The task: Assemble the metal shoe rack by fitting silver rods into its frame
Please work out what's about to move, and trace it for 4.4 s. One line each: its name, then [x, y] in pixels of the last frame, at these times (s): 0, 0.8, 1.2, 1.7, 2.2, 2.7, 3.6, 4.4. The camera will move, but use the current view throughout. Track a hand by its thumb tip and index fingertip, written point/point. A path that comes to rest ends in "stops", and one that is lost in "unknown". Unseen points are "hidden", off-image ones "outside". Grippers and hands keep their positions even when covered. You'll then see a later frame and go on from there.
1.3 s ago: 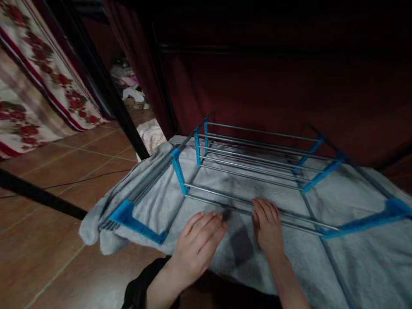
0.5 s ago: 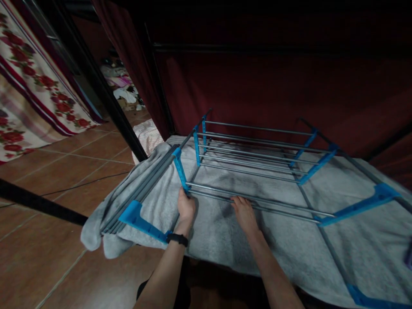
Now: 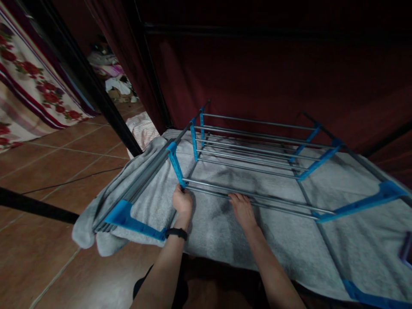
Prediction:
left hand: [184, 191]/[184, 185] [184, 192]/[184, 185] [185, 191]/[184, 186] [184, 191]/[184, 186] [185, 190]/[184, 186] [188, 184]/[185, 189] [189, 186]/[186, 177] [105, 209]/[111, 202]
right hand: [231, 201]/[227, 197] [228, 201]/[227, 200] [228, 200]/[226, 200] [227, 200]/[227, 201] [226, 199]/[225, 200] [226, 197]/[225, 195] [225, 200]/[223, 194] [227, 214]/[221, 210]

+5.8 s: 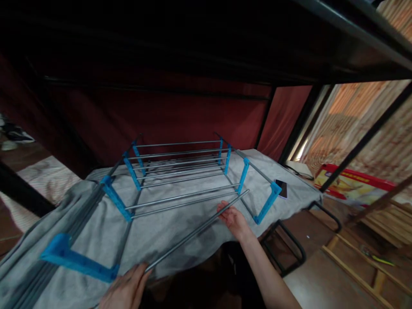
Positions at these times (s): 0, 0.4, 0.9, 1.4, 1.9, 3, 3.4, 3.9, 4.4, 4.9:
silver metal rod: [207, 224] [194, 214] [189, 217] [194, 217] [203, 212] [201, 217] [204, 217] [203, 216] [191, 212] [191, 210]
left hand: [149, 268]/[152, 265] [176, 224]/[178, 220] [177, 223]/[179, 218] [183, 225]/[190, 218] [180, 224]/[184, 220] [189, 226]/[196, 218] [189, 225]/[196, 218] [187, 225]/[196, 216] [181, 219]/[185, 215] [179, 217]/[181, 213]
right hand: [225, 209]/[224, 204] [220, 200]/[221, 201] [233, 197]/[235, 196] [228, 203]/[228, 201] [227, 205]/[226, 202] [226, 207]/[225, 203] [239, 203]/[239, 198] [247, 200]/[244, 197] [239, 196]/[240, 195] [234, 194]/[236, 193]

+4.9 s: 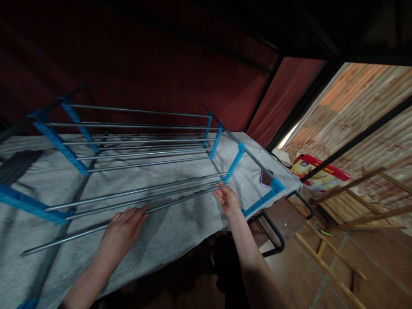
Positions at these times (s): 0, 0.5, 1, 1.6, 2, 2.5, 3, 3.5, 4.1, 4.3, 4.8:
silver metal rod: [164, 206] [163, 207] [171, 205] [179, 202] [186, 202] [185, 203] [185, 201] [179, 198] [174, 201] stops
left hand: [145, 217]/[149, 210] [143, 218]/[144, 215] [148, 218]/[150, 213] [140, 218]/[146, 214] [136, 221]/[143, 218] [135, 222]/[143, 217] [119, 222]/[125, 219] [101, 216]/[62, 209] unknown
right hand: [220, 186]/[222, 185] [222, 183]/[225, 187] [213, 186]/[215, 187] [216, 187]/[219, 189] [220, 188]/[223, 188] [222, 188]/[222, 188] [224, 188]/[224, 188] [223, 188]/[223, 187] [223, 188]/[223, 187] [227, 188]/[227, 186] [232, 187]/[236, 185]

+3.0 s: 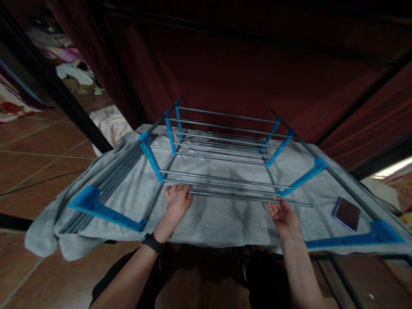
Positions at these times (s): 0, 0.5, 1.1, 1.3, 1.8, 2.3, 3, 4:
silver metal rod: [237, 197] [234, 193] [226, 194] [225, 194] [227, 194] [228, 194] [223, 196] [211, 187]
left hand: [189, 193]/[192, 192] [182, 184]/[165, 172] unknown
right hand: [280, 200]/[280, 200] [279, 200]/[280, 199] [279, 199]/[280, 198] [284, 202]/[286, 200] [291, 203]/[297, 203] [294, 205]/[300, 205] unknown

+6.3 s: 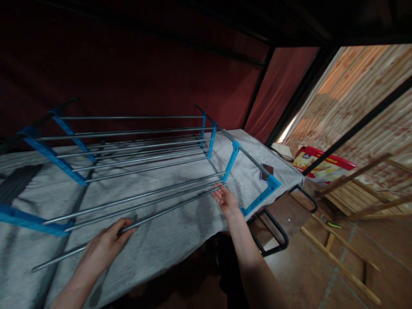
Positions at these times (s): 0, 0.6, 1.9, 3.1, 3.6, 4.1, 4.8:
silver metal rod: [160, 213] [166, 212] [175, 218] stops
left hand: [132, 229]/[130, 227] [134, 232]/[134, 229] [140, 239]/[148, 232] [153, 239]/[153, 236] [153, 237]/[157, 234] [149, 236]/[155, 232] [154, 237]/[156, 233]

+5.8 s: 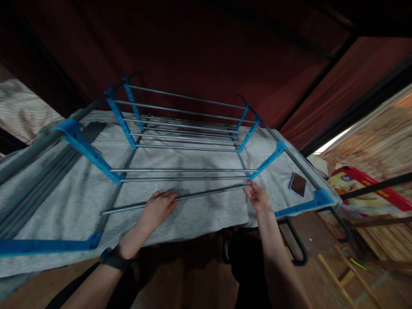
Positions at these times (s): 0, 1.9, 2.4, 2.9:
silver metal rod: [187, 197] [204, 195] [205, 195] [206, 192]
left hand: [177, 202]/[177, 202] [170, 202]/[174, 200] [173, 202]/[176, 194] [160, 200]/[166, 198]

